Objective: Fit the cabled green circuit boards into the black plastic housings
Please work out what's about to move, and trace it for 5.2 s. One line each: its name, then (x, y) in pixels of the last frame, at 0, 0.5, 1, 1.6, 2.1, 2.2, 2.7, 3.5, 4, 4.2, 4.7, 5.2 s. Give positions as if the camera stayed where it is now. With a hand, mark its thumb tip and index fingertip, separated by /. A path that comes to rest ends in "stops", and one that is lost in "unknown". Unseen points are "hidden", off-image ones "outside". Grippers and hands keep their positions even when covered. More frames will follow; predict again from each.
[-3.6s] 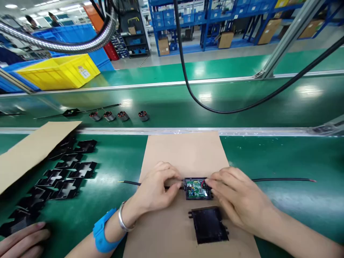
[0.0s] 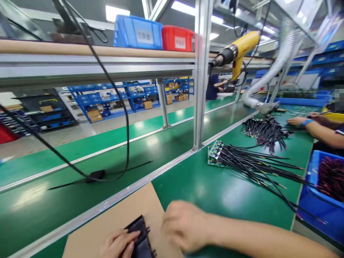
black plastic housing: (138, 231) (138, 234) (138, 238) stops
cabled green circuit board: hidden (216, 140) (196, 178) (150, 185) (125, 140) (130, 139) (153, 233) (158, 248) (157, 237) (153, 237) (133, 234) (127, 242)
cabled green circuit board: hidden (213, 147) (184, 175) (148, 179) (138, 151) (142, 152) (162, 255) outside outside outside outside outside
cabled green circuit board: hidden (212, 154) (188, 178) (146, 189) (141, 177) (142, 181) outside outside outside outside hidden hidden
cabled green circuit board: hidden (211, 161) (183, 178) (144, 191) (147, 197) (147, 205) outside outside hidden hidden hidden hidden
left hand: (131, 244)/(136, 233) (167, 205)/(168, 199) (178, 176)/(184, 172) (151, 192)/(154, 181) (156, 202)/(137, 176) (146, 210)/(137, 179) outside outside outside outside (126, 249)/(126, 244) (126, 237)/(124, 245)
right hand: (171, 228)/(167, 226) (214, 167)/(216, 156) unknown

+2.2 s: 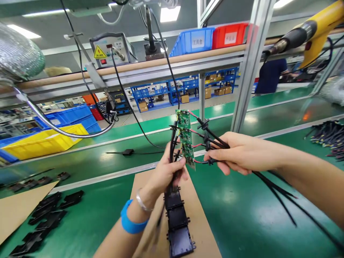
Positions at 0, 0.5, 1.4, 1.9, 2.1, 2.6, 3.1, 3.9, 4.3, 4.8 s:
black plastic housing: (173, 199) (173, 199) (173, 199) (173, 199) (173, 199) (173, 199) (173, 199) (173, 190) stops
cabled green circuit board: (183, 118) (185, 185) (186, 196) (188, 187) (185, 187) (172, 182) (168, 186) (170, 182) (171, 186) (171, 185)
cabled green circuit board: (185, 130) (188, 203) (188, 215) (185, 207) (173, 211) (168, 226) stops
cabled green circuit board: (187, 143) (188, 217) (188, 226) (187, 223) (174, 226) hidden hidden hidden hidden hidden
cabled green circuit board: (188, 156) (188, 235) (190, 240) hidden hidden hidden hidden hidden hidden hidden
left hand: (187, 159)/(181, 145) (191, 221)/(191, 210) (192, 233)/(188, 226) (180, 237)/(177, 241) (163, 234)/(163, 237) (169, 186)/(168, 185) (167, 182)/(165, 187) (161, 181)/(160, 192) (162, 181)/(161, 192) (163, 186)/(163, 190)
right hand: (206, 155)/(225, 170) (189, 193)/(186, 193) (192, 217)/(184, 208) (186, 189)/(191, 199) (185, 189)/(194, 197) (175, 184)/(181, 187) (172, 184)/(168, 182) (172, 182)/(168, 185) (172, 187)/(170, 186) (173, 184)/(173, 186)

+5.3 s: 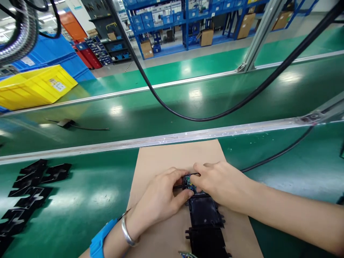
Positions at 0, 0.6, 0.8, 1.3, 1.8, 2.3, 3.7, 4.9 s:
black plastic housing: (196, 184) (195, 188) (197, 188) (197, 189) (199, 192) (201, 188) (196, 190) (195, 189)
cabled green circuit board: (193, 183) (195, 188) (197, 187) (199, 183) (201, 196) (201, 191) (197, 193) (197, 192)
left hand: (190, 193)/(192, 174) (177, 193)/(184, 194) (180, 192)/(186, 191) (175, 193)/(182, 198) (183, 188)/(187, 186) (195, 197)/(201, 196) (191, 204)/(196, 201) (194, 203)/(204, 185)
right hand: (203, 183)/(199, 185) (203, 189)/(199, 193) (203, 187)/(202, 190) (203, 188)/(199, 191) (209, 193)/(192, 183) (224, 185)/(214, 188) (223, 184)/(217, 189) (218, 186)/(214, 191)

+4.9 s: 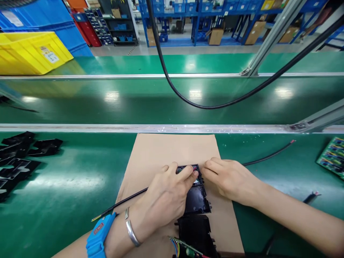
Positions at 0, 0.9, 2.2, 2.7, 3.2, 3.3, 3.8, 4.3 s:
black plastic housing: (189, 176) (190, 176) (185, 174) (190, 174) (194, 177) (191, 175) (130, 105) (130, 105)
cabled green circuit board: (191, 177) (191, 175) (183, 174) (190, 174) (195, 178) (191, 175) (130, 105) (130, 105)
cabled green circuit board: (187, 247) (187, 247) (187, 247) (187, 247) (187, 247) (187, 247) (187, 247) (191, 220)
left hand: (186, 188)/(197, 173) (191, 195)/(199, 179) (173, 175)/(181, 168) (171, 175)/(183, 163) (179, 194)/(193, 175) (164, 190)/(173, 175) (173, 149)/(170, 142) (191, 221)/(182, 236)
right hand: (210, 174)/(206, 179) (210, 173)/(201, 174) (188, 177)/(186, 168) (204, 164)/(197, 160) (214, 174)/(207, 170) (220, 170)/(216, 169) (216, 142)/(214, 140) (215, 219)/(210, 229)

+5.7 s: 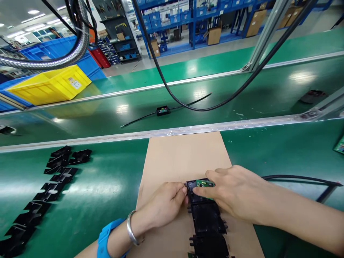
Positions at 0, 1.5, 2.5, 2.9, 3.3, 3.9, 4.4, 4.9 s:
cabled green circuit board: (203, 184) (196, 189) (198, 191) (201, 192) (204, 193) (207, 192) stops
left hand: (186, 187)/(185, 205) (188, 198)/(198, 174) (184, 191)/(189, 191) (184, 199)/(184, 193) (186, 195)/(194, 185) (197, 203)/(203, 201) (197, 189)/(203, 193) (197, 190)/(200, 194)
right hand: (217, 195)/(197, 192) (204, 190)/(201, 190) (200, 190)/(203, 192) (200, 201)/(204, 204) (217, 193)/(205, 191) (222, 192)/(218, 193) (217, 191)/(217, 191) (225, 190)/(223, 198)

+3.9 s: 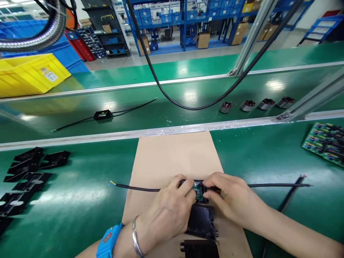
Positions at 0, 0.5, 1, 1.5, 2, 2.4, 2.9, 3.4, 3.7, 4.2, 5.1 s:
left hand: (188, 202)/(194, 200) (188, 188)/(194, 192) (188, 189)/(191, 193) (189, 191)/(191, 195) (188, 191)/(190, 196) (188, 193)/(190, 197) (187, 194)/(191, 198) (188, 193)/(191, 197) (187, 193)/(191, 196) (188, 193)/(201, 188) (187, 193)/(199, 183)
right hand: (212, 190)/(208, 191) (207, 189)/(208, 189) (215, 187)/(213, 195) (210, 186)/(215, 198) (212, 189)/(210, 195) (209, 187)/(221, 193) (210, 191)/(220, 197) (213, 188)/(209, 191) (218, 188)/(209, 193) (210, 186)/(216, 194) (216, 186)/(212, 193)

